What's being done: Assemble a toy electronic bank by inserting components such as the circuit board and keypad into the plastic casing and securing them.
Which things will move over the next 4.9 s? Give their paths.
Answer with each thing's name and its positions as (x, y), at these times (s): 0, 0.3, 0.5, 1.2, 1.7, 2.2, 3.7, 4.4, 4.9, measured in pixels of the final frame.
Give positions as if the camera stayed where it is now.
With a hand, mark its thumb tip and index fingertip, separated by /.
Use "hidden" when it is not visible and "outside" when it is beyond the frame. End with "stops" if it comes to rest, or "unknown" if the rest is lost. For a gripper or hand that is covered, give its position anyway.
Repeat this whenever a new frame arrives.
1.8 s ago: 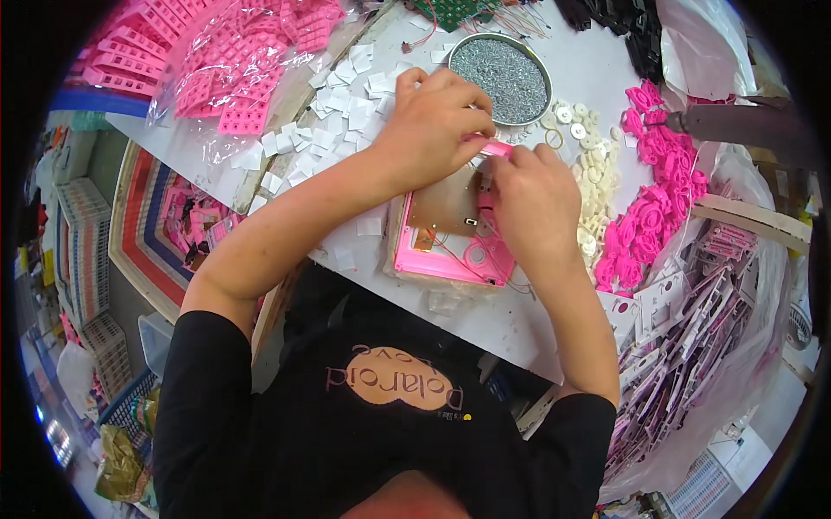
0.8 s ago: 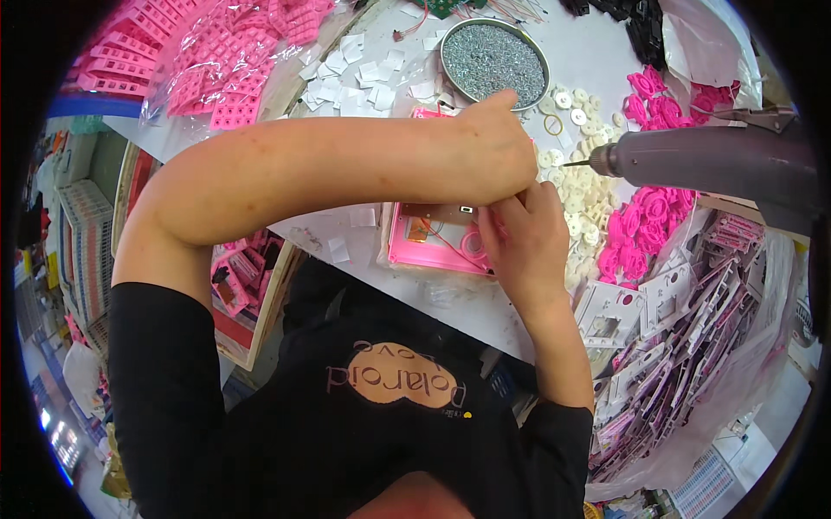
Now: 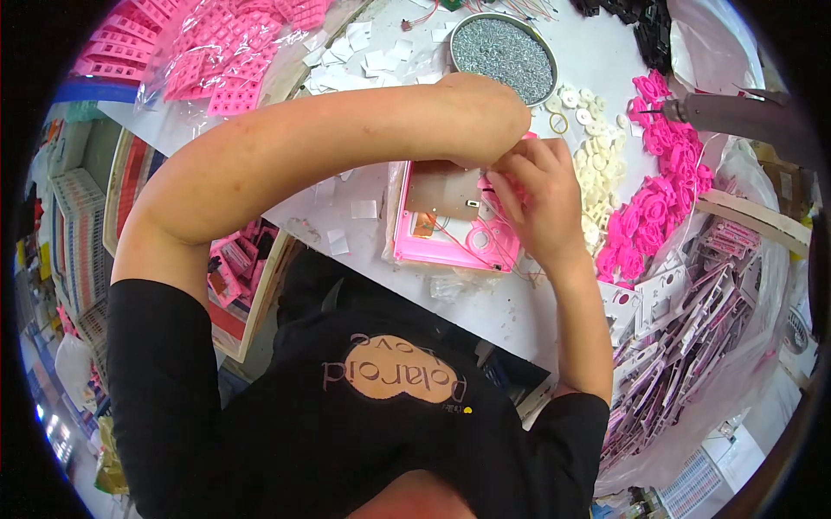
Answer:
left hand: (482, 143)/(479, 140) (479, 145)/(475, 138) (474, 147)/(470, 138) (464, 131)/(467, 122) (459, 160)/(459, 153) (444, 166)/(453, 157) (404, 106)/(411, 104) (453, 152)/(465, 143) (436, 151)/(443, 145)
right hand: (498, 178)/(503, 171) (501, 201)/(492, 180) (503, 197)/(497, 167) (498, 178)/(509, 150) (482, 189)/(487, 165) (587, 175)/(593, 144) (160, 285)/(159, 271) (474, 192)/(484, 133) (590, 23)/(620, 14)

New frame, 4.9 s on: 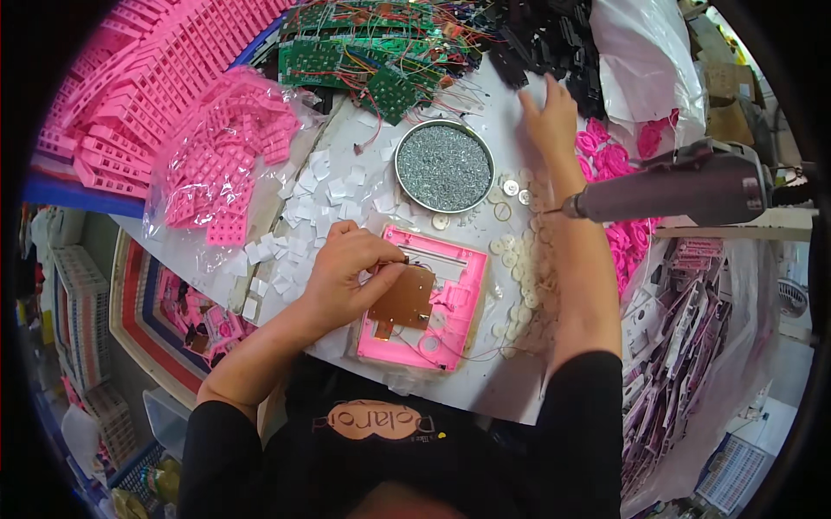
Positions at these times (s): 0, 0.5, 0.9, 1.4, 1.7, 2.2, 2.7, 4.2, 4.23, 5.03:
brown circuit board: (404, 296) (400, 296) (408, 282) (397, 284) (392, 312) (393, 316) (392, 317) hidden hidden (409, 319)
black plastic slot mechanism: hidden (559, 237) (404, 303) stops
left hand: (395, 267)/(399, 262) (391, 259)/(394, 253) (403, 270)/(402, 263) (388, 285)/(395, 276) (385, 290)/(390, 284) (389, 296)/(394, 285) (392, 291)/(392, 284) (402, 295)/(393, 285) (405, 294)/(394, 284) (411, 263)/(398, 256)
right hand: (521, 94)/(547, 74) (573, 269)/(578, 240) (430, 321)/(434, 264) (428, 321)/(428, 264) (434, 315)/(422, 281) (431, 314)/(421, 282) (430, 315)/(418, 289) (435, 319)/(421, 293) (435, 318)/(421, 293) (454, 323)/(448, 288)

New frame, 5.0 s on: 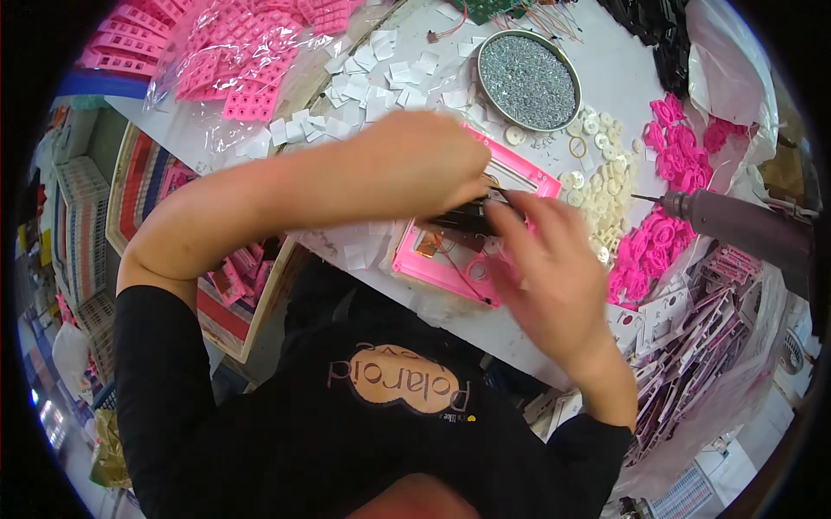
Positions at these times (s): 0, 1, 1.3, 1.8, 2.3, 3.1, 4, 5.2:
black plastic slot mechanism: (467, 215) (509, 215) (495, 214) (477, 210) (462, 210) (472, 214) (506, 175) (522, 172)
gray electric screwdriver: (743, 227) (704, 330) (683, 343) (676, 297) (639, 285) (719, 252) (793, 188) (752, 161)
left hand: (481, 173)/(464, 162) (493, 222)/(498, 215) (478, 242)/(483, 231) (444, 241)/(461, 198) (449, 236)/(464, 193) (450, 238)/(462, 200) (462, 220)/(487, 164) (530, 69)/(514, 67)
right hand: (520, 256)/(527, 212) (683, 353)/(728, 263) (635, 373)/(674, 286) (602, 308)/(641, 212) (527, 253)/(561, 193) (537, 268)/(594, 120) (522, 199)/(532, 163) (750, 153)/(735, 75)

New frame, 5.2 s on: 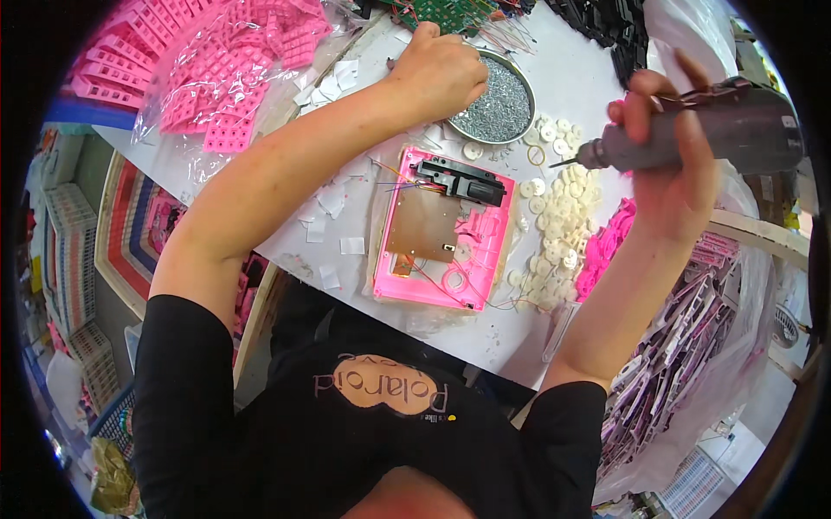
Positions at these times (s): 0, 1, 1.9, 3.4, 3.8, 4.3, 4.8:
black plastic slot mechanism: (460, 182) (460, 182) (489, 191) hidden hidden hidden hidden
gray electric screwdriver: (695, 134) (661, 295) (636, 134) (700, 261) stops
round magenta plastic knob: hidden hidden hidden hidden (465, 274) (458, 248) (459, 252)
left hand: (479, 85)/(464, 85) (459, 229)/(465, 223) (460, 203)/(481, 178) (420, 275)/(420, 257) (451, 294)/(441, 282) (424, 304)/(442, 267) unknown
right hand: (684, 125)/(666, 53) (645, 325)/(653, 249) (581, 133)/(578, 91) (633, 165)/(633, 154) (482, 283)/(488, 265) (470, 235)/(474, 232) (511, 253)/(512, 244)

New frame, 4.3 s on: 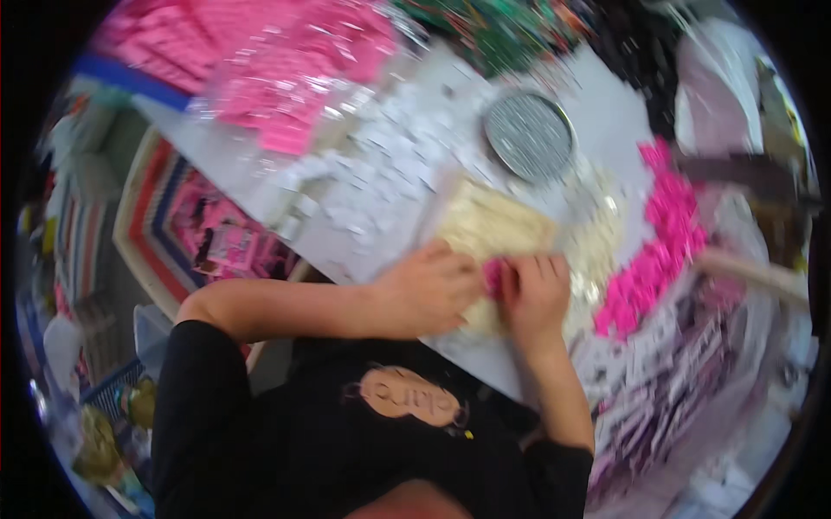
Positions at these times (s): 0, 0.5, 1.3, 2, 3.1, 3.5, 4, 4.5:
pink plastic casing with keypad holes: hidden hidden (476, 239) (505, 238) (486, 224) (483, 229) (482, 247) (455, 229)
printed cartoon faceplate card: hidden hidden hidden (583, 368) (443, 238) (443, 245) (457, 258) (442, 241)
right hand: (507, 265)/(511, 263) (543, 286)/(545, 278) (502, 341)/(510, 266) (567, 369)/(611, 336) (474, 303)/(517, 244) (462, 304)/(500, 246) (475, 317)/(501, 238) (468, 319)/(469, 269)

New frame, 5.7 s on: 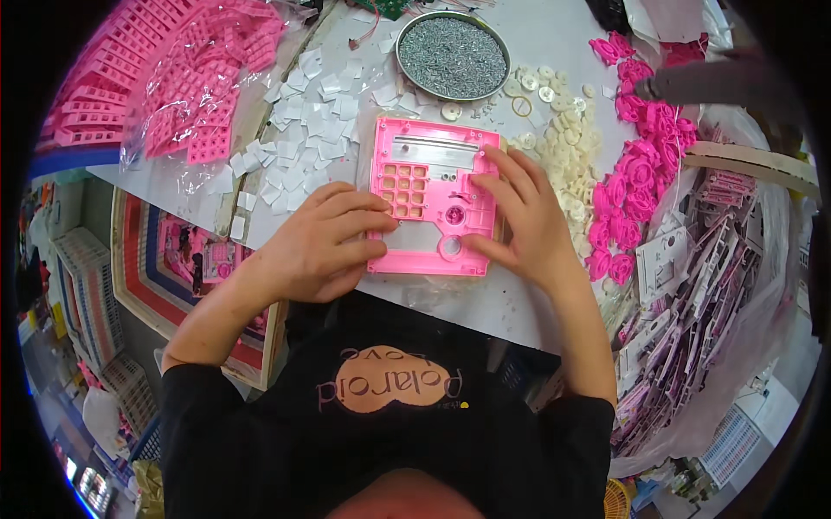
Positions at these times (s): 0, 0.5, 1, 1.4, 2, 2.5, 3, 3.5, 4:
gray electric screwdriver: (714, 83) (714, 83) (714, 83) (714, 83) (714, 83) (714, 83) (639, 22) (650, 286) (608, 252)
small white plastic gear: hidden hidden (458, 227) (441, 248) hidden hidden (453, 214) hidden hidden
left hand: (358, 269)/(379, 250) (397, 276)/(412, 238) (448, 233)/(436, 252) (433, 264)/(416, 263) (416, 175)/(409, 160) (449, 57)/(443, 56) (471, 168)/(469, 152) (449, 244)/(457, 232) (441, 247)/(441, 232)
right hand: (473, 236)/(477, 177) (537, 150)/(534, 131) (472, 228)/(471, 213) (451, 257)/(455, 241) (463, 211)/(476, 213) (460, 210)/(475, 202) (677, 22)/outside (584, 316)/(602, 233) (493, 229)/(515, 204)

